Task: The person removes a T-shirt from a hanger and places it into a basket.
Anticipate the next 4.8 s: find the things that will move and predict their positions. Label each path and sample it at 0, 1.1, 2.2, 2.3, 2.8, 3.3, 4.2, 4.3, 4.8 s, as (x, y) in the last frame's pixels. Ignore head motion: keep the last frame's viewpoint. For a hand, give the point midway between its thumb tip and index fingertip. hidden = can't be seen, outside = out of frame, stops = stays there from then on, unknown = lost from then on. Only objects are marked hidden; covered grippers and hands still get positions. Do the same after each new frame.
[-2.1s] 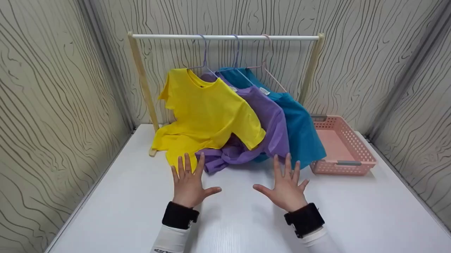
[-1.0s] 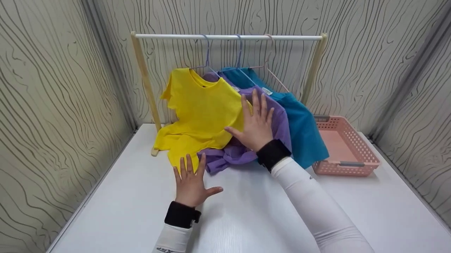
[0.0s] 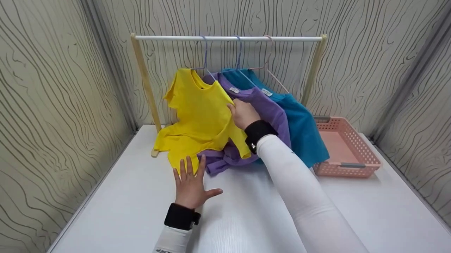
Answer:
yellow T-shirt: (202, 118) (216, 127) (242, 177) (244, 178) (252, 184) (244, 194) (245, 186) (245, 185) (242, 183)
blue wire hanger: (206, 69) (226, 74) (235, 143) (238, 143) (251, 144) (264, 165) (275, 165) (277, 165) (294, 143)
left hand: (218, 180) (216, 178) (191, 161) (194, 166) (199, 176) (212, 181) (195, 171) stops
right hand: (235, 113) (264, 132) (298, 175) (303, 176) (310, 177) (276, 173) (287, 171) (288, 171) (315, 154)

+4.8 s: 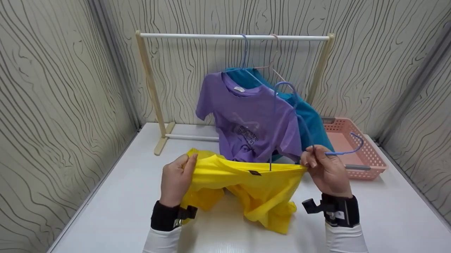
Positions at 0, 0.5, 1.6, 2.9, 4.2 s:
yellow T-shirt: (245, 183) (234, 189) (227, 197) stops
blue wire hanger: (300, 144) (365, 138) (313, 148) (257, 180) (240, 160)
left hand: (197, 170) (199, 171) (211, 166) (229, 185) (210, 173)
right hand: (320, 156) (378, 153) (332, 151) (263, 181) (299, 171)

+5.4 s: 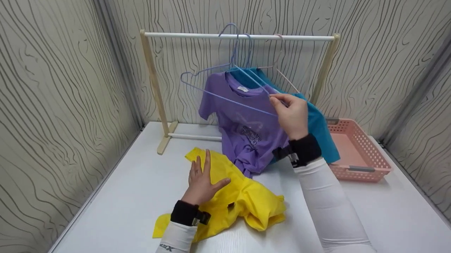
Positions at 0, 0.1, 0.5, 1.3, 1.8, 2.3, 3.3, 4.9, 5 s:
yellow T-shirt: (229, 199) (229, 199) (229, 199) (235, 194) (232, 194) (231, 187) (265, 172) (301, 154) (306, 153)
blue wire hanger: (231, 81) (229, 74) (222, 73) (210, 81) stops
left hand: (224, 171) (227, 175) (242, 194) (236, 210) (229, 200) (235, 177) (241, 183) (225, 172) (224, 174)
right hand: (277, 104) (273, 97) (260, 91) (241, 105) (261, 135) (238, 186) (287, 159) (304, 149) (311, 148)

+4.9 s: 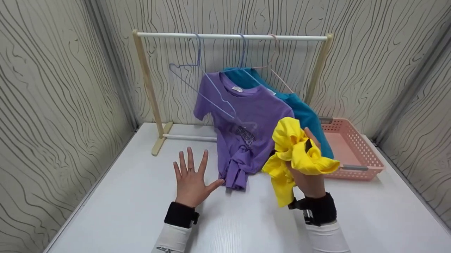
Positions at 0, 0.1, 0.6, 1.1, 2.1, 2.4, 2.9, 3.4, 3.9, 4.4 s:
yellow T-shirt: (295, 155) (299, 154) (348, 138) (346, 142) (343, 150) stops
purple T-shirt: (247, 123) (247, 123) (247, 123) (247, 123) (247, 123) (247, 123) (245, 126) (245, 115) (249, 126) (256, 151)
blue wire hanger: (242, 69) (242, 69) (242, 69) (242, 69) (242, 69) (242, 69) (241, 69) (247, 57) (254, 72) (263, 113)
right hand: (299, 149) (305, 147) (359, 133) unknown

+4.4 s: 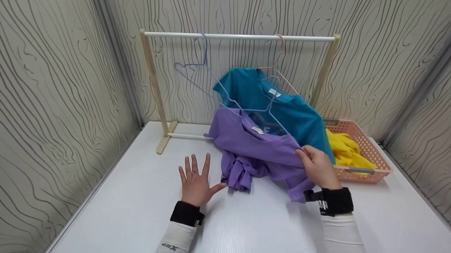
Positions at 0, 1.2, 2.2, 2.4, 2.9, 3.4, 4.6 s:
purple T-shirt: (261, 151) (258, 179) (252, 187) (252, 190) (253, 185) (255, 182) (250, 187)
blue wire hanger: (268, 114) (253, 150) (266, 161) (268, 171) (275, 172) (292, 154) (373, 140)
left hand: (222, 176) (220, 166) (224, 184) (229, 188) (218, 180) (214, 178) (213, 180)
right hand: (303, 160) (313, 183) (288, 172) (275, 176) (285, 178) (315, 162) (380, 159)

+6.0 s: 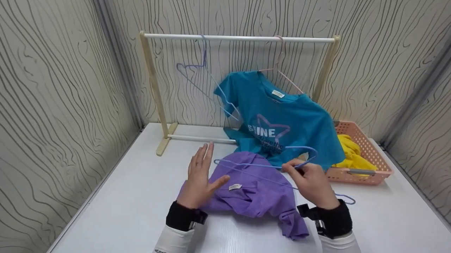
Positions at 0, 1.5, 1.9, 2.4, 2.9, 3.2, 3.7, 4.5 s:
blue wire hanger: (282, 176) (248, 168) (248, 168) (268, 144) (281, 129) (291, 115) (272, 83) (246, 87)
left hand: (227, 167) (212, 181) (214, 181) (218, 169) (242, 187) (242, 199) (237, 202) (231, 198)
right hand: (288, 174) (307, 177) (311, 174) (333, 165) (341, 160) (345, 153) (314, 112) (279, 107)

